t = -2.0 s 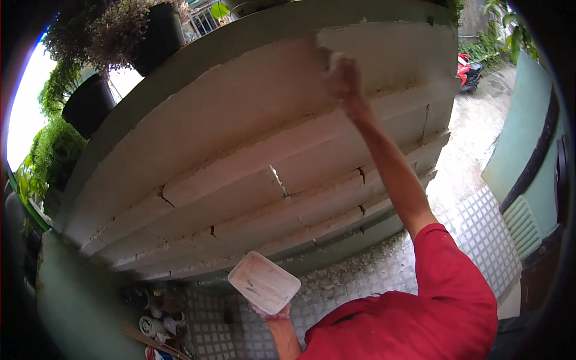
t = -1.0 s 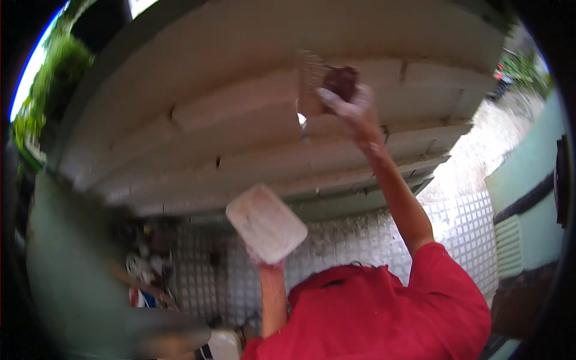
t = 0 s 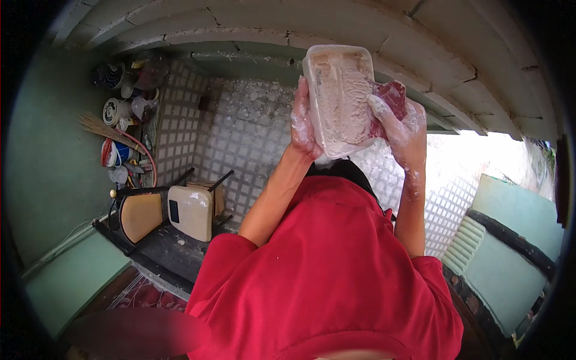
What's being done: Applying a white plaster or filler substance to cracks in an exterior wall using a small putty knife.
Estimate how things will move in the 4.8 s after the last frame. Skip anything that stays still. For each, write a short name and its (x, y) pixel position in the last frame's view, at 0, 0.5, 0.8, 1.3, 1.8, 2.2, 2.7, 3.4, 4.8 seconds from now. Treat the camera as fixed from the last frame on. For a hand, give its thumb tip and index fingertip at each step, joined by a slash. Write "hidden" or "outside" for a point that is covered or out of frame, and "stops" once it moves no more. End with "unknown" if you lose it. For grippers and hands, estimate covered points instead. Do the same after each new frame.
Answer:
white plastic tub of filler: (345, 90) (360, 95) (371, 99) (378, 105) (380, 106) (387, 109) (388, 116) (377, 106) (258, 76)
red putty scraper: (372, 110) (391, 105) (395, 108) (393, 114) (397, 117) (413, 110) (408, 114) (418, 109) hidden
right hand: (375, 104)/(374, 106) (397, 102)/(396, 106) (401, 112)/(402, 106) (397, 115)/(398, 105) (396, 115)/(395, 115) (419, 110)/(415, 111) (409, 118)/(411, 113) (425, 105)/(417, 98) unknown

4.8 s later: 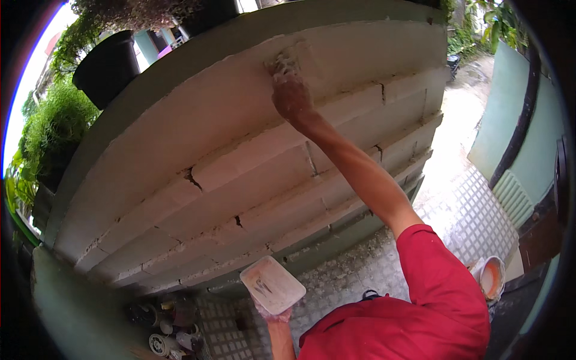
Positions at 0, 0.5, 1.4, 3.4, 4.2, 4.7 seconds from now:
white plastic tub of filler: (273, 284) (275, 285) (266, 291) (257, 297) stops
red putty scraper: (285, 61) (326, 54) (308, 62) (298, 93) (300, 73) (274, 69)
left hand: (251, 293)/(259, 276) (254, 295)/(261, 278) (246, 301)/(252, 284) (241, 305)/(244, 289) (242, 308)/(245, 292) (243, 304)/(246, 287)
right hand: (278, 91)/(273, 84) (329, 66)/(328, 54) (316, 72)/(312, 66) (304, 100)/(298, 87) (305, 89)/(300, 76) (275, 91)/(272, 81)

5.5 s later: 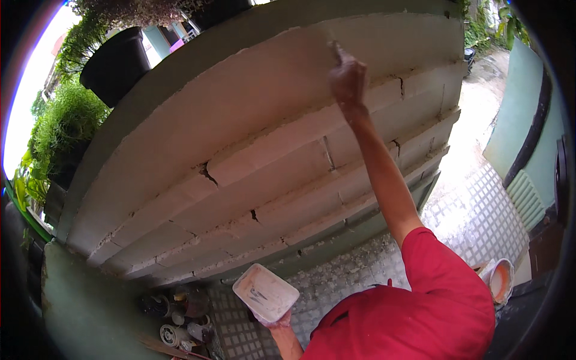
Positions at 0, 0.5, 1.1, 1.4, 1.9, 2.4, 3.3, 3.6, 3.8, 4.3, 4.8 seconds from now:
white plastic tub of filler: (265, 293) (261, 287) (267, 280) (268, 282) (269, 284) (266, 286) (262, 290) (262, 290) (260, 293) (259, 295) (262, 289)
red putty scraper: (335, 50) (335, 73) (318, 52) (308, 96) (308, 94) (330, 62) (325, 63) (268, 70) (281, 75) (266, 98) (291, 94)
left hand: (247, 302)/(252, 284) (245, 296)/(248, 278) (249, 288)/(254, 271) (249, 290)/(255, 274) (249, 295)/(254, 277) unknown
right hand: (328, 59)/(320, 48) (333, 76)/(333, 66) (323, 63)/(317, 44) (319, 104)/(304, 90) (308, 109)/(297, 95) (329, 74)/(332, 66) (325, 67)/(320, 61) (269, 85)/(265, 72) (282, 77)/(275, 68) (270, 101)/(260, 90) (292, 104)/(282, 88)

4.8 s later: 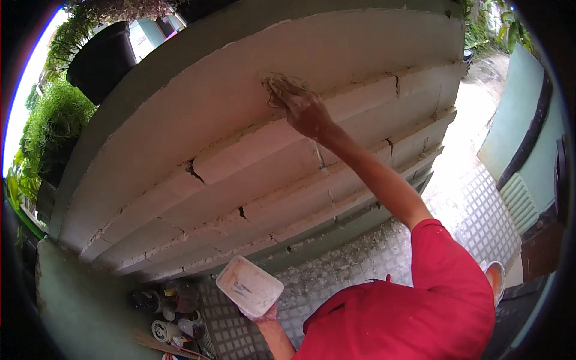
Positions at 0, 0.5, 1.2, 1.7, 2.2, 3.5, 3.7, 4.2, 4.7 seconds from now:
white plastic tub of filler: (249, 286) (256, 283) (255, 285) (256, 285) (259, 288) (253, 294) (253, 295) (256, 301) (259, 292)
red putty scraper: (282, 89) (299, 91) (324, 86) (336, 114) (303, 99) (279, 93) (278, 94) (286, 81) (273, 54)
left hand: (235, 298)/(237, 279) (240, 291)/(243, 273) (238, 295)/(242, 276) (240, 296)/(243, 276) (241, 297)/(245, 279) (238, 305)/(239, 286) (237, 305)/(239, 287) (241, 312)/(242, 294) (243, 304)/(245, 284)
right hand: (282, 100)/(272, 83) (298, 99)/(286, 89) (334, 72)/(328, 77) (335, 105)/(331, 102) (310, 90)/(307, 94) (290, 80)/(272, 77) (283, 86)/(267, 78) (292, 66)/(275, 66) (273, 46)/(273, 39)

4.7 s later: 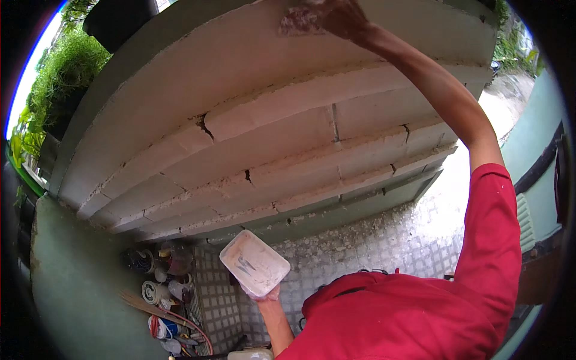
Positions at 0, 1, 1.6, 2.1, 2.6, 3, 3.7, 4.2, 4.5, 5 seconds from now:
white plastic tub of filler: (255, 263) (252, 262) (235, 274) (242, 269) (254, 265) (259, 256) (257, 258) stops
red putty scraper: (301, 20) (373, 13) (275, 42) (366, 66) (354, 39) (371, 43) (344, 24) (352, 17) (310, 35) (277, 70)
left hand: (236, 273)/(241, 253) (234, 271)/(239, 252) (218, 280)/(224, 262) (223, 274)/(230, 257) (235, 271)/(243, 254) (240, 264)/(247, 245) unknown
right hand: (302, 12)/(303, 5) (380, 22)/(382, 19) (280, 65)/(285, 68) (376, 60)/(375, 53) (378, 46)/(357, 39) (380, 50)/(385, 44) (336, 40)/(338, 37) (352, 24)/(352, 18) (314, 49)/(306, 38) (283, 80)/(278, 75)

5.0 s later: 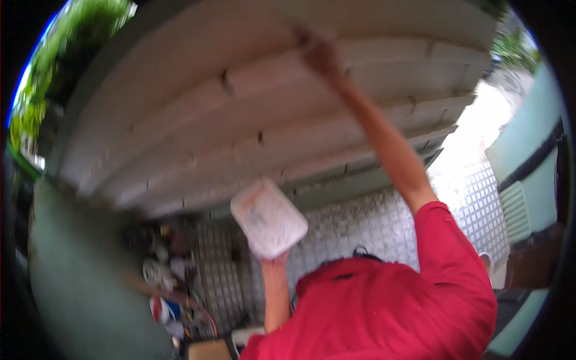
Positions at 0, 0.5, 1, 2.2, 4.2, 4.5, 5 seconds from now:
white plastic tub of filler: (268, 218) (287, 211) (299, 215) (328, 196) (333, 188) (327, 193) (332, 188)
red putty scraper: (297, 32) (315, 200) (319, 209) (338, 194) (345, 186) (340, 189) (335, 190)
left hand: (244, 221)/(261, 199) (254, 216)/(278, 193) (269, 217)/(293, 198) (293, 193)/(319, 177) (301, 185)/(322, 168) (298, 183)/(316, 182) (304, 184)/(324, 167)
right hand: (303, 42)/(297, 37) (314, 193)/(314, 188) (324, 210)/(321, 199) (346, 192)/(341, 185) (349, 189)/(346, 178) (347, 190)/(341, 181) (339, 196)/(337, 182)

